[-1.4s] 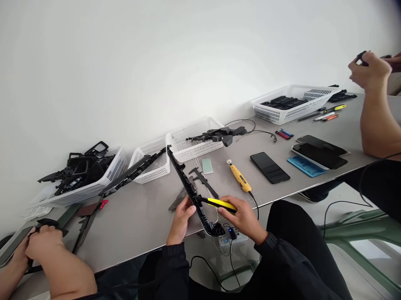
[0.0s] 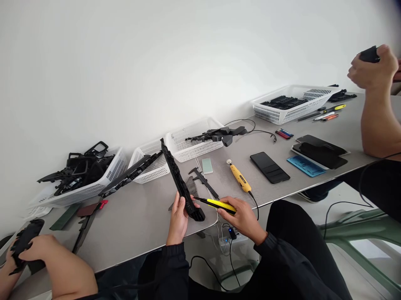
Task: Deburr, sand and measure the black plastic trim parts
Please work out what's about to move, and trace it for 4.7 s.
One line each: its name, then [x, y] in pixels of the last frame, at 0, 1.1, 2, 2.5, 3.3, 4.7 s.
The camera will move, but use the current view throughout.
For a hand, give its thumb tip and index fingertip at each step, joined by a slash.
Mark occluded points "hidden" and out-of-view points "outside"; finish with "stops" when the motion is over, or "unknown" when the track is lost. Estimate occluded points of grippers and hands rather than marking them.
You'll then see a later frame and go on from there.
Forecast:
long black plastic trim part: [179, 181] [195, 179] [187, 177] stops
left hand: [185, 196]/[186, 189] [199, 205]/[200, 192] [194, 202]/[190, 185] [199, 206]/[191, 185] stops

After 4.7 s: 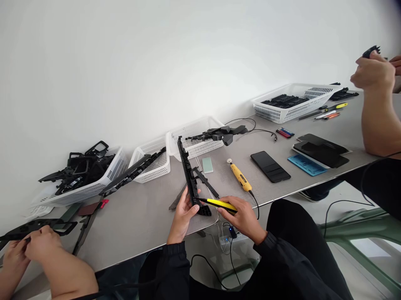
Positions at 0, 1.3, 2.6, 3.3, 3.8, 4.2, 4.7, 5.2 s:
long black plastic trim part: [189, 176] [191, 174] [195, 175] stops
left hand: [197, 204]/[189, 184] [197, 206]/[192, 185] [184, 196]/[191, 185] stops

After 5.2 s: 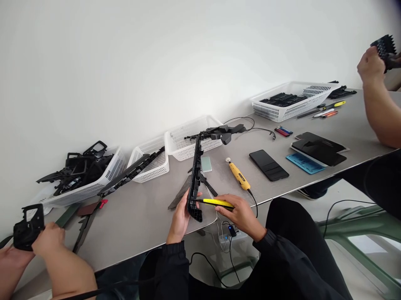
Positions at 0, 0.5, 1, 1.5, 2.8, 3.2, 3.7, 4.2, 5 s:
left hand: [185, 196]/[192, 187] [186, 196]/[193, 187] [188, 199]/[193, 187] [194, 205]/[195, 187] [194, 205]/[195, 187] [194, 205]/[195, 187] [194, 204]/[195, 187] [194, 203]/[195, 187] [190, 197]/[193, 187]
right hand: [215, 207]/[213, 201] [215, 208]/[213, 203] [215, 208]/[213, 203] [215, 206]/[214, 200] [216, 206]/[214, 201] [215, 207]/[213, 202] [216, 205]/[214, 200] [216, 205]/[215, 200] [219, 200]/[218, 197]

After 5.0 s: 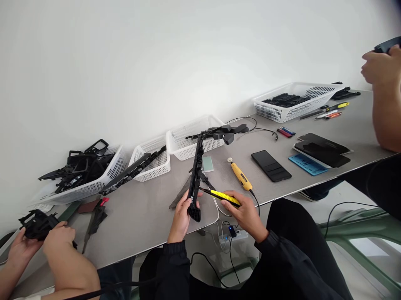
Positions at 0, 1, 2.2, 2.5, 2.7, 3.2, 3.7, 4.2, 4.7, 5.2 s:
long black plastic trim part: [196, 175] [187, 177] [186, 180] [184, 190] [190, 198] [192, 197] [195, 197] [193, 199] stops
yellow and black utility knife: [225, 197] [227, 187] [224, 197] stops
white and pale green sanding block: [208, 164] [208, 164] [208, 164] [206, 159] [199, 158] [196, 163] [196, 165] [196, 168] stops
left hand: [191, 197]/[195, 186] [188, 196]/[191, 189] [195, 206]/[186, 186] [183, 192]/[178, 176] [183, 173]/[183, 165] [186, 175]/[189, 168] [188, 174]/[195, 171] [187, 175]/[193, 173] [186, 173]/[195, 181] [186, 176]/[194, 181]
right hand: [221, 200]/[220, 196] [229, 193]/[227, 180] [205, 172]/[206, 168] [203, 165]/[202, 158] [202, 155]/[195, 155] [194, 158]/[195, 159] [193, 164]/[193, 162] [192, 166]/[196, 165] stops

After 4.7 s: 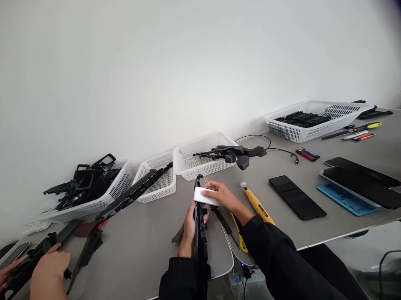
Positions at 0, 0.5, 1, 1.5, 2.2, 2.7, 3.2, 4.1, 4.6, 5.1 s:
white and pale green sanding block: [206, 196] [206, 196] [206, 197] [207, 195] [210, 187] [211, 187] [206, 195] [207, 194] [207, 194] [210, 188]
left hand: [193, 199]/[204, 208] [194, 203]/[203, 208] [193, 202]/[200, 207] [194, 202]/[201, 208] [195, 201]/[204, 196] [195, 201]/[203, 196] [199, 201]/[205, 206] [189, 200]/[194, 200] unknown
right hand: [201, 193]/[205, 192] [201, 194]/[204, 192] [200, 196]/[204, 194] [202, 193]/[205, 192] [207, 182]/[209, 185] [208, 182]/[210, 185] [203, 189]/[206, 190] [203, 191]/[206, 191] [203, 189]/[206, 191] [207, 184]/[209, 186]

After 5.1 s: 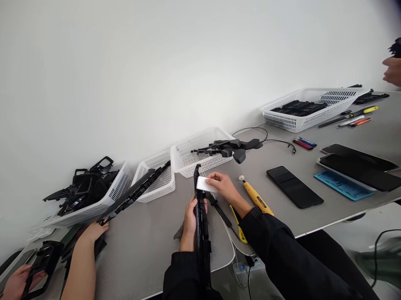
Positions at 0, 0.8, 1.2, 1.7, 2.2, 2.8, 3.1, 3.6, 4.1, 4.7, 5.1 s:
long black plastic trim part: [202, 227] [202, 227] [203, 227] [203, 226] [208, 219] [202, 215] stops
left hand: [102, 197]/[103, 200] [198, 199]/[205, 197] [198, 197]/[203, 192] [200, 202]/[206, 192] [193, 195]/[195, 187] [199, 197]/[200, 192] [201, 200]/[201, 190] [204, 203]/[204, 192] [203, 202]/[202, 188] [204, 203]/[206, 199] [203, 203]/[204, 196]
right hand: [205, 181]/[207, 182] [204, 179]/[207, 179] [205, 180]/[207, 178] [206, 179]/[209, 177] [201, 184]/[203, 183] [201, 188]/[204, 186] [201, 185]/[206, 187] [202, 183]/[208, 184] [202, 182]/[210, 184] [199, 187]/[205, 189] [201, 185]/[207, 188]

